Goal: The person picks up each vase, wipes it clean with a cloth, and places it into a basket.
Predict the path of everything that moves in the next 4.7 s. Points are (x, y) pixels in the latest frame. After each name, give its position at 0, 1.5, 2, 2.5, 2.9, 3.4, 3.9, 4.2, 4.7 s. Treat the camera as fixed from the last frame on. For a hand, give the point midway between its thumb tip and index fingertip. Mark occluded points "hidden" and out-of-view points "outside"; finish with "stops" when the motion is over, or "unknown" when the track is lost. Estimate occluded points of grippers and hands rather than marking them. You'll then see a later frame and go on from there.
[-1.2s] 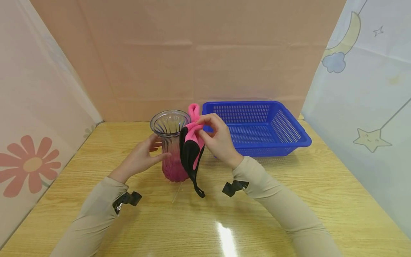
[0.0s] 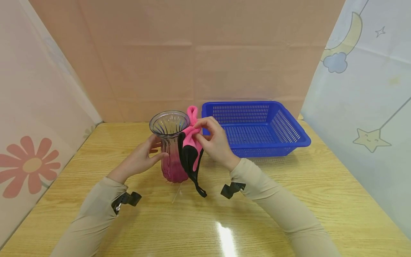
pink and black cloth: (190, 147) (189, 158) (190, 162) (192, 165) (193, 167) (195, 169) (195, 168) (193, 166) (191, 162)
right hand: (196, 131) (189, 142) (190, 147) (192, 151) (193, 153) (194, 155) (193, 154) (193, 152) (190, 147)

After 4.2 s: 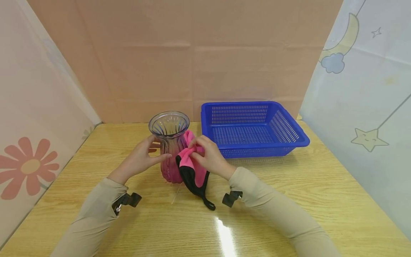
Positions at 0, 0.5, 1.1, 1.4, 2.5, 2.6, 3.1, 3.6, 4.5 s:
pink and black cloth: (193, 166) (191, 163) (189, 159) (189, 158) (190, 150) (190, 150) (189, 154) (189, 157) (190, 163)
right hand: (192, 152) (190, 147) (189, 143) (188, 141) (194, 134) (194, 134) (191, 139) (189, 141) (190, 148)

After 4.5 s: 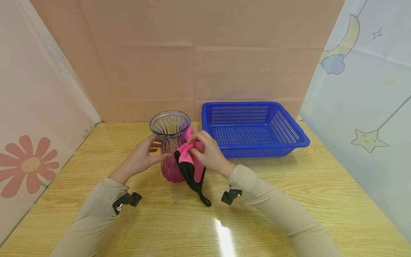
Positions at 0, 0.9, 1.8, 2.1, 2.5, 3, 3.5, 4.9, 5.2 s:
pink and black cloth: (191, 163) (195, 169) (197, 172) (198, 174) (198, 173) (194, 169) (191, 163) (192, 145) (192, 145)
right hand: (191, 148) (194, 156) (196, 161) (196, 163) (196, 162) (194, 156) (192, 148) (200, 129) (200, 129)

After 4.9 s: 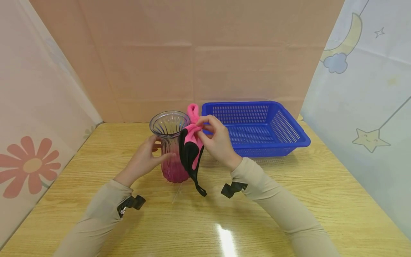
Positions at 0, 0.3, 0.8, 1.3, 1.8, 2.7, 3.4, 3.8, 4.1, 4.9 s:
pink and black cloth: (191, 145) (191, 145) (191, 146) (190, 148) (188, 151) (187, 158) (189, 164) (189, 166) (191, 167) (195, 171)
right hand: (200, 129) (200, 129) (198, 131) (196, 133) (192, 136) (186, 142) (188, 148) (190, 153) (191, 154) (193, 159)

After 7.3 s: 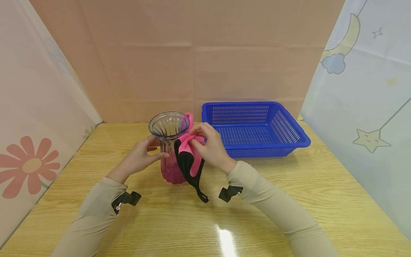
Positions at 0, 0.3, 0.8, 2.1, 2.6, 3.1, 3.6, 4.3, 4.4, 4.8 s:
pink and black cloth: (189, 153) (191, 149) (190, 151) (189, 163) (190, 167) (194, 170) (195, 171) (192, 168) (191, 167) (188, 159)
right hand: (192, 137) (196, 134) (194, 136) (188, 148) (191, 153) (192, 158) (194, 161) (192, 155) (191, 153) (189, 143)

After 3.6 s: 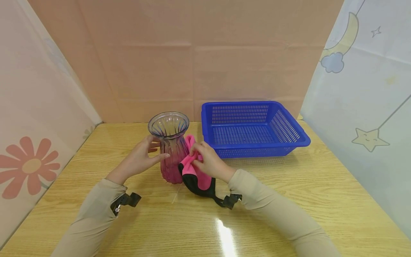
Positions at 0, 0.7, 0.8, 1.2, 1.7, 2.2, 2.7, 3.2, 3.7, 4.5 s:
pink and black cloth: (196, 171) (192, 168) (192, 167) (189, 159) (189, 152) (190, 147) (191, 146) (190, 148) (188, 151) (188, 158)
right hand: (194, 161) (193, 155) (192, 152) (189, 143) (192, 137) (198, 130) (197, 131) (195, 133) (193, 136) (188, 141)

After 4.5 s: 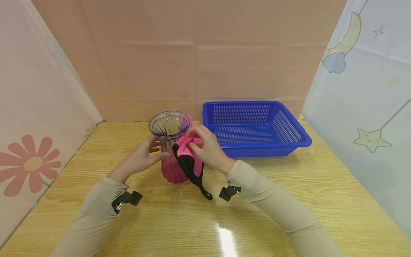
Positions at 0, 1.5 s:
pink and black cloth: (189, 157) (193, 168)
right hand: (189, 141) (193, 154)

